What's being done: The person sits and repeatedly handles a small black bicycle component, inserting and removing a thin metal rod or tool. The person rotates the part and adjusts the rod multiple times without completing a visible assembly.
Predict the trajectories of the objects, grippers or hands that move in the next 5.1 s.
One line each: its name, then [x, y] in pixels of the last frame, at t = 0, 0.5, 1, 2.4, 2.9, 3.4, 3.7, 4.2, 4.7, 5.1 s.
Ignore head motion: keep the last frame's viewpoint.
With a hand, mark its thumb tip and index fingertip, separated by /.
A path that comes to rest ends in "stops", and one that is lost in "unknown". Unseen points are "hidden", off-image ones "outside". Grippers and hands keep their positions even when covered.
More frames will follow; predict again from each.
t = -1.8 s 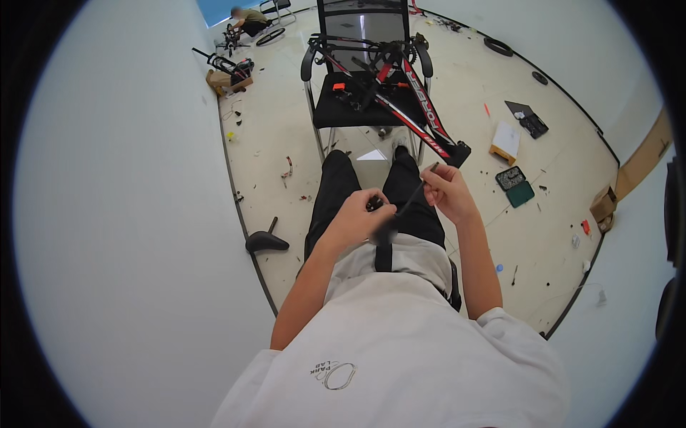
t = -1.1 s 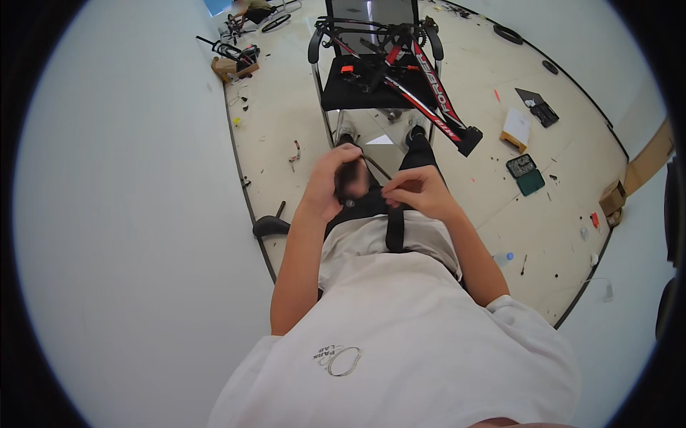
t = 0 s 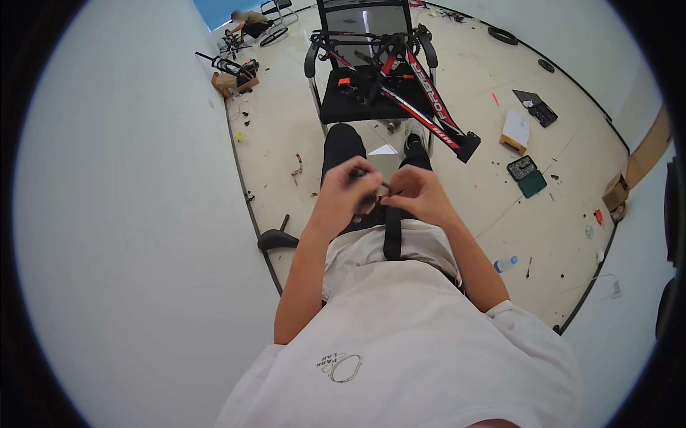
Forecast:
small black bicycle component: [362, 193] [361, 182] [345, 181] [369, 195] [346, 185] [369, 189] [340, 181] [367, 188] [332, 183] [361, 184]
L-shaped hex key: [388, 192] [407, 168] [372, 181] [410, 161] [377, 182] [411, 159] [362, 181] [404, 159] [351, 188] [391, 142]
left hand: [377, 179]/[376, 183] [380, 179]/[372, 184] [353, 159]/[353, 165] [384, 189]/[381, 194] [355, 163]/[357, 169] [389, 184]/[383, 194] [342, 156]/[342, 166] [385, 182]/[380, 193] [332, 154]/[333, 165] [371, 170]/[368, 180]
right hand: [390, 200]/[392, 190] [427, 170]/[426, 160] [377, 217]/[373, 204] [421, 170]/[404, 146] [388, 201]/[376, 197] [417, 171]/[400, 157] [368, 222]/[358, 211] [415, 145]/[396, 145] [355, 257]/[344, 227] [405, 132]/[380, 126]

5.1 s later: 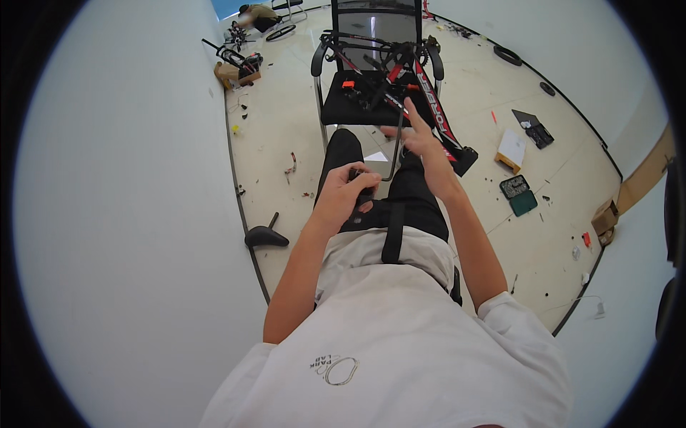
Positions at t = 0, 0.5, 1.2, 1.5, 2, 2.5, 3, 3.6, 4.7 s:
small black bicycle component: [362, 187] [332, 178] [335, 179] [355, 184] [330, 175] [357, 182] [334, 175] [348, 183] [334, 173]
L-shaped hex key: [397, 148] [355, 168] [361, 178] [384, 137] [354, 170] [393, 138] [359, 174] [388, 139] [365, 200]
left hand: [375, 173]/[370, 183] [337, 152]/[338, 161] [344, 155]/[343, 163] [366, 165]/[365, 174] [333, 152]/[334, 161] [371, 167]/[368, 175] [339, 154]/[342, 159] [358, 165]/[362, 172] [351, 155]/[350, 168]
right hand: [412, 139]/[386, 131] [373, 200]/[357, 193] [371, 216]/[353, 213] [392, 115]/[393, 97] [361, 208]/[343, 200] [399, 118]/[370, 108] [362, 207]/[357, 180] [394, 118]/[380, 98] [386, 237]/[355, 231]

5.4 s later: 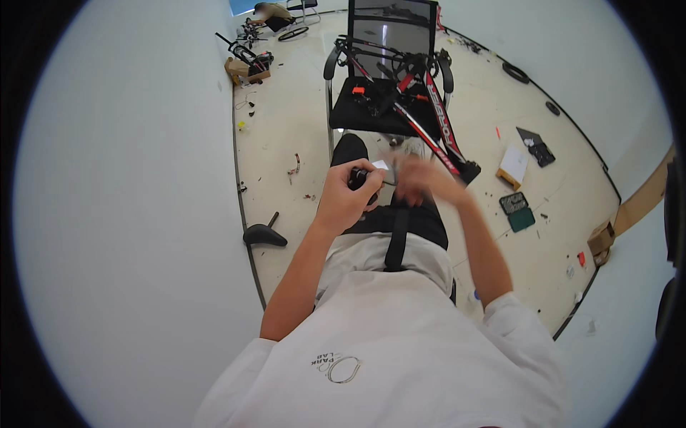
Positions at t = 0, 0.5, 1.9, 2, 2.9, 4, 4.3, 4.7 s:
L-shaped hex key: [394, 179] [395, 184] [382, 182] [383, 181] [398, 182] [401, 163] [383, 198] [399, 173]
left hand: [380, 171]/[378, 182] [383, 171]/[379, 183] [353, 150]/[360, 169] [338, 145]/[357, 165] [375, 165]/[370, 163] [372, 165]/[373, 172] [356, 158]/[357, 165] [375, 167]/[375, 173]
right hand: [405, 186]/[384, 165] [400, 202]/[378, 174] [377, 196]/[378, 218] [377, 196]/[387, 222] [389, 202]/[413, 231] [406, 163]/[390, 151] [387, 244]/[366, 237] [406, 167]/[380, 158]

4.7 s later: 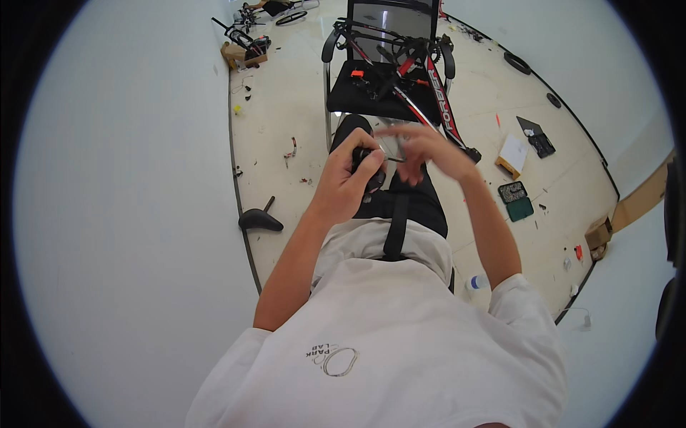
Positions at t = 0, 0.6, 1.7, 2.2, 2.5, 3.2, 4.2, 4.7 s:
L-shaped hex key: [401, 157] [418, 139] [390, 160] [412, 127] [398, 152] [403, 175] [396, 183] [405, 139]
right hand: [409, 150]/[381, 141] [449, 140]/[400, 123] [392, 185]/[367, 171] [428, 138]/[399, 114] [391, 158]/[395, 154] [395, 160]/[404, 194] [404, 172]/[400, 146] [407, 134]/[401, 110]

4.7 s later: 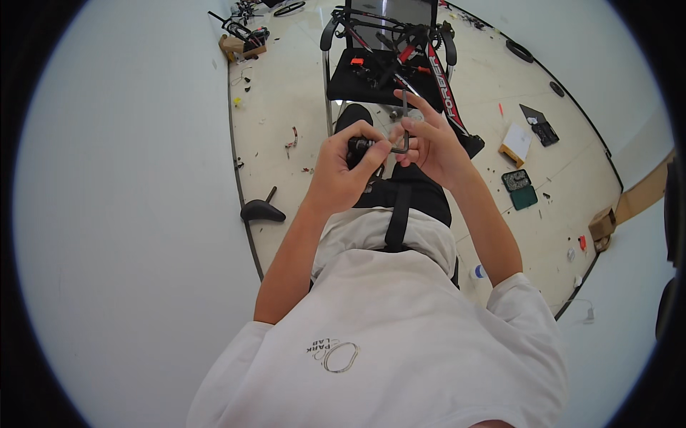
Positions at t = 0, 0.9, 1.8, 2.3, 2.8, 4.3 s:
small black bicycle component: [362, 156] [373, 158] [366, 154] [370, 155] [367, 157] [339, 143]
L-shaped hex key: [405, 126] [400, 149] [422, 185] [424, 98] [410, 115] [372, 157]
left hand: [386, 146]/[382, 153] [367, 138]/[373, 133] [382, 138]/[380, 140] [388, 140]/[385, 142] [384, 142]/[383, 142] [349, 116]/[348, 126]
right hand: [407, 121]/[400, 97] [397, 137]/[396, 144] [420, 142]/[406, 147] [418, 139]/[412, 140] [423, 135]/[417, 127] [389, 209]/[360, 186]

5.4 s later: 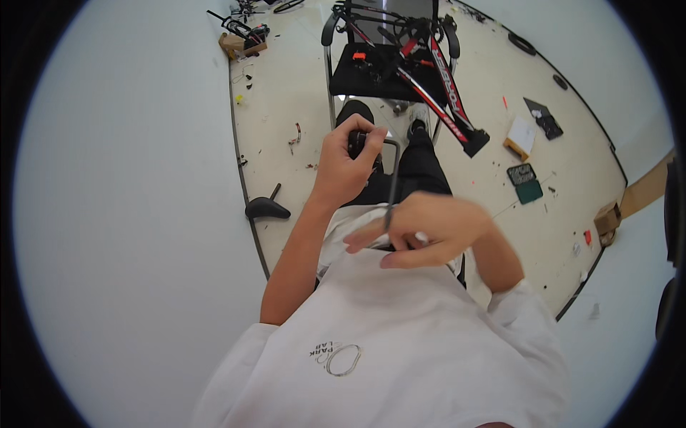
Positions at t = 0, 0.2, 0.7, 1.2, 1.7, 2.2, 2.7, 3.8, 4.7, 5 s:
small black bicycle component: [361, 148] [369, 154] [356, 143] [354, 142] [359, 145] [349, 140] [356, 142] [371, 156] [343, 165] [354, 160]
L-shaped hex key: [394, 177] [422, 120] [384, 163] [381, 159] [386, 156] [374, 148] [374, 159] [407, 111] [382, 128] [387, 131]
left hand: [382, 130]/[378, 142] [390, 138]/[385, 151] [366, 116]/[367, 134] [351, 110]/[357, 125] [340, 111]/[359, 125] [332, 107]/[350, 121] [342, 107]/[358, 124] [361, 120]/[369, 137] [342, 107]/[357, 146] [355, 112]/[363, 141]
right hand: [403, 232]/[379, 228] [437, 112]/[409, 102] [420, 217]/[374, 191] [388, 210]/[370, 213] [400, 181]/[383, 186] [390, 178]/[382, 196] [394, 199]/[375, 200] [424, 100]/[389, 72] [381, 144]/[389, 108] [380, 148]/[399, 125]

